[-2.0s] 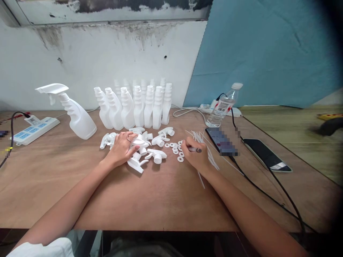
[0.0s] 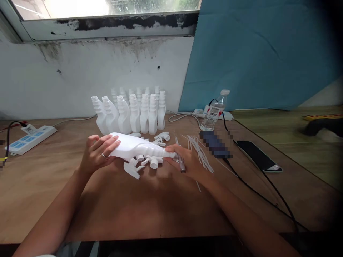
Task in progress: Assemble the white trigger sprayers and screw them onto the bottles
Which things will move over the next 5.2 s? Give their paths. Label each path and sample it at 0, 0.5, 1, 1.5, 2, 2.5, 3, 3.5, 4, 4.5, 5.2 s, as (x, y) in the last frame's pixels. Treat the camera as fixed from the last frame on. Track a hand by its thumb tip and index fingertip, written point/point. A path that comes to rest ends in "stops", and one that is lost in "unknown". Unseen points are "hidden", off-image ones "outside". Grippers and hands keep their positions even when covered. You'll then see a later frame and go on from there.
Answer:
white plastic spray bottle: (131, 147) (97, 134) (85, 122) (93, 119) stops
white trigger sprayer head: (178, 157) (200, 132) (206, 130) (194, 137) (162, 155) (153, 179) (154, 180) (157, 178) (153, 171) (152, 171) (155, 172)
clear-handled screwdriver: (181, 162) (203, 148) (213, 142) (208, 141) (188, 149) (178, 163) (178, 173) (209, 137) (211, 140) (193, 160) (191, 167)
translucent dip tube: hidden (160, 114) (187, 95) (185, 97) (173, 107) (181, 141) (193, 161) (196, 117) hidden hidden hidden
left hand: (118, 153)/(119, 143) (82, 132)/(88, 133) (92, 134)/(82, 135) (88, 133)/(79, 129) (157, 171)/(150, 159) (158, 175)/(158, 182) (162, 173)/(159, 183) (163, 179)/(162, 182) (160, 177)/(164, 169) (159, 171)/(164, 171) (161, 175)/(162, 170)
right hand: (166, 158)/(166, 154) (193, 137)/(198, 139) (198, 130)/(211, 130) (194, 132)/(197, 126) (173, 150)/(173, 146) (164, 162)/(161, 168) (168, 162)/(164, 163) (204, 137)/(200, 139) (204, 131)/(193, 133) (180, 152)/(179, 165) (177, 157)/(177, 172)

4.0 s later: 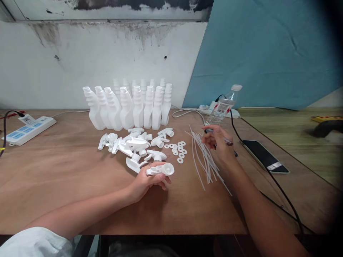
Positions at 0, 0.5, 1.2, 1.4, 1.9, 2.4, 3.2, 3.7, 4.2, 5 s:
white trigger sprayer head: (162, 170) (161, 170) (163, 171) (162, 169) (163, 171) (163, 169) (165, 174) (166, 179) (165, 175) (162, 170)
clear-handled screwdriver: (221, 138) (203, 159) (200, 166) (201, 165) (191, 153) (182, 157) (207, 143) (209, 140) (208, 139) hidden
white ring gasket: hidden hidden hidden hidden (167, 167) (165, 164) (180, 139) hidden hidden hidden
left hand: (166, 175)/(169, 166) (164, 169)/(169, 168) (166, 172)/(166, 167) (164, 170)/(165, 166) (163, 169)/(166, 167) (162, 167)/(164, 166) (167, 173)/(169, 172) (160, 187)/(176, 175) (159, 190)/(177, 173) (164, 177)/(163, 173)
right hand: (215, 128)/(201, 130) (188, 150)/(186, 163) (185, 155)/(183, 170) (190, 151)/(184, 165) (185, 142)/(185, 156) (181, 144)/(182, 154) (199, 132)/(195, 140) (200, 131)/(201, 148) (198, 135)/(202, 145) (190, 145)/(184, 147)

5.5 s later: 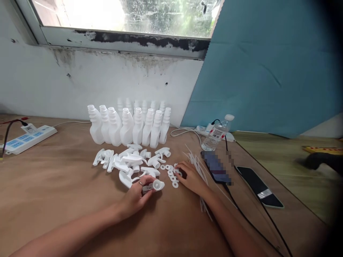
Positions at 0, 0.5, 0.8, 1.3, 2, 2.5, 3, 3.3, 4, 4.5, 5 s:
translucent dip tube: hidden hidden hidden hidden hidden hidden hidden hidden (190, 160) (177, 158) (183, 158)
white ring gasket: (176, 171) (158, 180) (157, 184) hidden hidden hidden hidden hidden hidden hidden hidden
left hand: (154, 189)/(156, 181) (153, 190)/(155, 179) (153, 190)/(155, 179) (152, 193)/(162, 186) (153, 193)/(159, 190) (152, 192)/(155, 192) (152, 194)/(157, 188) (153, 195)/(156, 183) stops
right hand: (177, 172)/(175, 169) (159, 184)/(159, 179) (159, 188)/(157, 183) (158, 191)/(155, 186) (158, 190)/(153, 188) (158, 191)/(150, 184) (196, 165)/(198, 169) (197, 169)/(199, 173) (187, 167)/(191, 153) (165, 179)/(164, 180) (163, 183)/(162, 185)

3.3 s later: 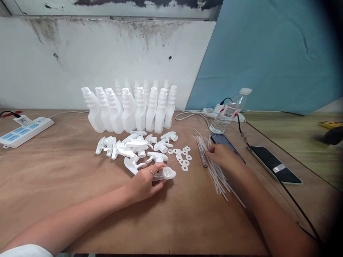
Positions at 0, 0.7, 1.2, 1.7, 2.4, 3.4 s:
white trigger sprayer head: (166, 173) (166, 174) (166, 174) (166, 174) (165, 175) (172, 190)
translucent dip tube: hidden (207, 139) (188, 139) (196, 138) (188, 138) (172, 138)
left hand: (163, 180)/(166, 168) (163, 181)/(167, 167) (163, 181)/(168, 167) (163, 181)/(168, 167) (163, 181)/(168, 167) (170, 186)/(169, 163)
right hand: (207, 152)/(210, 156) (203, 147)/(209, 130) (176, 162)/(175, 164) (175, 166)/(173, 169) (170, 168)/(171, 174) (175, 179)/(167, 180)

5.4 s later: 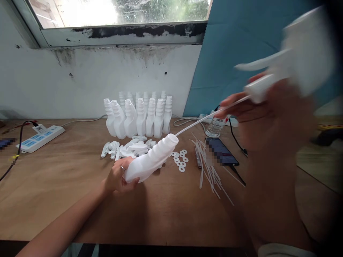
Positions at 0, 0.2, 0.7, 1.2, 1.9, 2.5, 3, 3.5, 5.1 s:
white plastic spray bottle: (147, 163) (156, 170) (154, 171) (147, 172) (141, 176) (139, 178) (159, 169) (161, 171) (53, 131)
white trigger sprayer head: (297, 57) (186, 118) (163, 130) (152, 137) (149, 144) (152, 146) (167, 135) (170, 132) (24, 106)
left hand: (138, 177)/(139, 167) (145, 187)/(146, 172) (148, 183)/(149, 160) (153, 137)/(153, 129) (150, 146)/(150, 139) (153, 146)/(153, 137) unknown
right hand: (274, 85)/(252, 87) (178, 135)/(174, 121) (164, 141)/(156, 144) (155, 154)/(149, 150) (152, 157)/(145, 152) (145, 157)/(148, 156) (151, 146)/(161, 149) (153, 148)/(161, 151) unknown

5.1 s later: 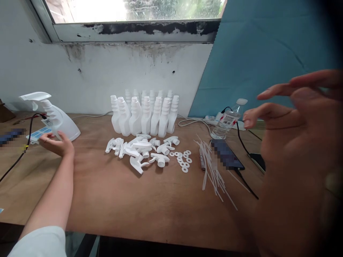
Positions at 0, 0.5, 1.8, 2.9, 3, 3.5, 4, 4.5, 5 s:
white trigger sprayer head: (118, 144) (120, 144) (161, 177) (161, 180) (160, 177) (161, 178) stops
translucent dip tube: hidden hidden hidden hidden hidden hidden hidden (223, 139) (202, 145)
white ring gasket: hidden (183, 162) (165, 174) hidden hidden hidden hidden hidden hidden
left hand: (66, 131)/(58, 135) (122, 144)/(122, 138) (161, 183)/(166, 175) (161, 185)/(164, 179) (161, 183)/(162, 176) (159, 184)/(165, 178) (160, 183)/(167, 180) (162, 185)/(164, 172) (163, 186)/(168, 174)

